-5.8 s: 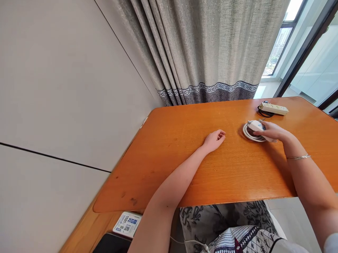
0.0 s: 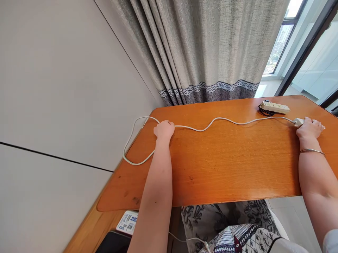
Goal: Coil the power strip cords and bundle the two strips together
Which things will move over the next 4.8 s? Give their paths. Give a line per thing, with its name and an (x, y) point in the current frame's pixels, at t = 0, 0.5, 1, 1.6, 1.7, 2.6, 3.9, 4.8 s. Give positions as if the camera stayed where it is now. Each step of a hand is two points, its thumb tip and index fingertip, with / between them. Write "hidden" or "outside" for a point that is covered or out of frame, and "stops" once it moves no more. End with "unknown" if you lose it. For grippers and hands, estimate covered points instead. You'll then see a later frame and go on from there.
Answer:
cream power strip with black cord: (276, 107) (276, 107) (274, 106) (254, 96) (249, 90) (271, 126) (320, 140) (320, 139)
left hand: (171, 124)/(172, 127) (173, 119)/(175, 117) (188, 117)/(190, 117) (207, 122)/(206, 117) (212, 124)/(209, 115) (193, 113)/(200, 121) (186, 111)/(187, 108) (199, 137)/(198, 129)
right hand: (299, 124)/(300, 119) (285, 113)/(284, 109) (271, 112)/(269, 107) (247, 101)/(253, 92) (243, 97)/(248, 85) (267, 134)/(264, 108) unknown

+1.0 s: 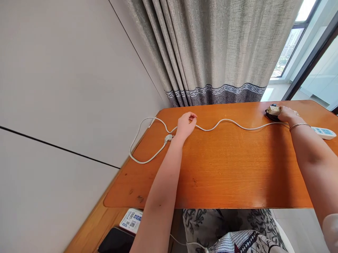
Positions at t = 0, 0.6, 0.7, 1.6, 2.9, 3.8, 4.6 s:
cream power strip with black cord: (283, 111) (262, 100) (258, 95) (285, 132) (334, 150) (333, 148) outside
left hand: (194, 119)/(196, 119) (213, 125)/(211, 119) (218, 127)/(215, 117) (201, 116)/(207, 124) (193, 113)/(193, 110) (204, 139)/(203, 130) (215, 138)/(214, 137)
right hand: (279, 116)/(276, 111) (254, 104)/(260, 96) (250, 100)/(256, 89) (276, 140)/(273, 114) unknown

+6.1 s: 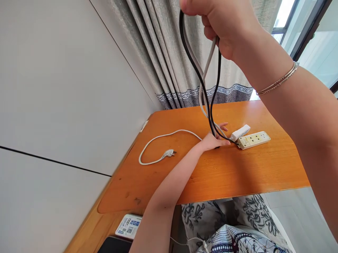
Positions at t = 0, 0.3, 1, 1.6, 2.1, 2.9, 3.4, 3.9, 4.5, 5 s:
white power strip with white cord: (240, 132) (239, 132) (212, 134) (197, 127) (196, 125) (211, 136) (208, 137) (208, 138) (213, 141) (216, 143)
cream power strip with black cord: (254, 140) (251, 140) (218, 149) (201, 141) (201, 135) (209, 143) (207, 145) (208, 143) (217, 150) (221, 153)
left hand: (231, 144)/(229, 126) (235, 143)/(233, 142) (203, 123)/(202, 131) (180, 100)/(185, 115) (181, 99)/(188, 112) (215, 123)/(208, 125) (205, 122)/(202, 127) (203, 122)/(200, 126) (213, 127)/(212, 125) (218, 129)/(211, 134)

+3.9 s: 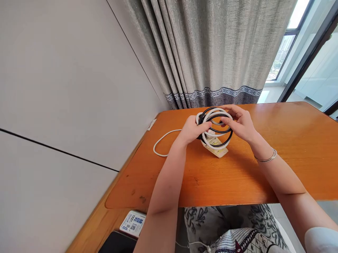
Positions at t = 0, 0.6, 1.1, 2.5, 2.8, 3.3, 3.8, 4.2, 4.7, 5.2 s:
white power strip with white cord: (215, 140) (218, 144) (222, 146) (231, 143) (232, 142) (231, 143) (219, 145) (202, 142) (204, 140) (193, 146)
cream power strip with black cord: (217, 146) (226, 154) (230, 158) (219, 156) (226, 158) (224, 158) (216, 159) (183, 152) (182, 149) (178, 147)
left hand: (212, 124)/(208, 128) (222, 129)/(221, 127) (227, 132)/(220, 136) (229, 132)/(221, 109) (224, 129)/(219, 114) (185, 125)/(180, 125) (186, 134)/(185, 132) (180, 118)/(185, 129) (193, 139)/(188, 131) (189, 136)/(182, 133)
right hand: (218, 119)/(217, 110) (220, 118)/(230, 109) (220, 117)/(223, 116) unknown

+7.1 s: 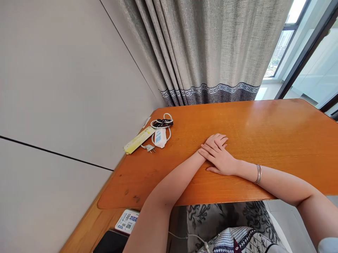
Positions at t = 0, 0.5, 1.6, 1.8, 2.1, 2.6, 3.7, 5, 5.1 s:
white power strip with white cord: (161, 138) (161, 138) (161, 138) (161, 138) (161, 138) (161, 138) (190, 143) (208, 153) (207, 152)
cream power strip with black cord: (139, 140) (139, 140) (139, 140) (139, 140) (139, 140) (139, 140) (171, 130) (195, 130) (195, 130)
left hand: (226, 147)/(231, 139) (226, 145)/(228, 140) (225, 145)/(228, 140) (226, 145)/(228, 140) (225, 145)/(228, 141) (213, 131)/(215, 126) (196, 126)/(200, 120) (222, 134)/(222, 131) (221, 132)/(221, 130)
right hand: (206, 171)/(199, 152) (206, 170)/(199, 151) (207, 170)/(199, 152) (207, 170)/(199, 152) (207, 170)/(199, 152) (208, 164)/(203, 147) (219, 139)/(222, 122) (231, 134)/(228, 132) (232, 133)/(229, 132)

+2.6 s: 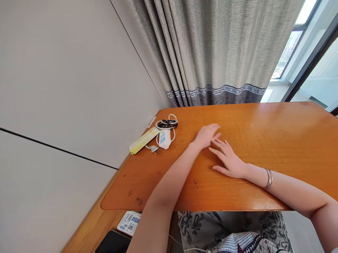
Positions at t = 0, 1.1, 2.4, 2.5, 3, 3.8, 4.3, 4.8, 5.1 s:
white power strip with white cord: (165, 138) (195, 145) (214, 156) (213, 156) (216, 157) (214, 150) (199, 133) (200, 133) (203, 138)
cream power strip with black cord: (144, 140) (176, 132) (201, 132) (201, 132) (204, 132) (203, 132) (193, 129) stops
left hand: (219, 133)/(221, 128) (201, 128)/(205, 122) (228, 137)/(229, 133) (227, 135)/(227, 133) (227, 143)/(234, 131) (226, 149)/(221, 149) (211, 130)/(207, 129) (209, 124)/(203, 114) (215, 137)/(212, 128)
right hand: (213, 167)/(208, 149) (225, 142)/(229, 124) (237, 137)/(235, 135) (238, 136)/(236, 135) (253, 120)/(252, 123) (282, 120)/(284, 116) (276, 119)/(280, 117) (276, 122)/(278, 120) (288, 115)/(286, 122)

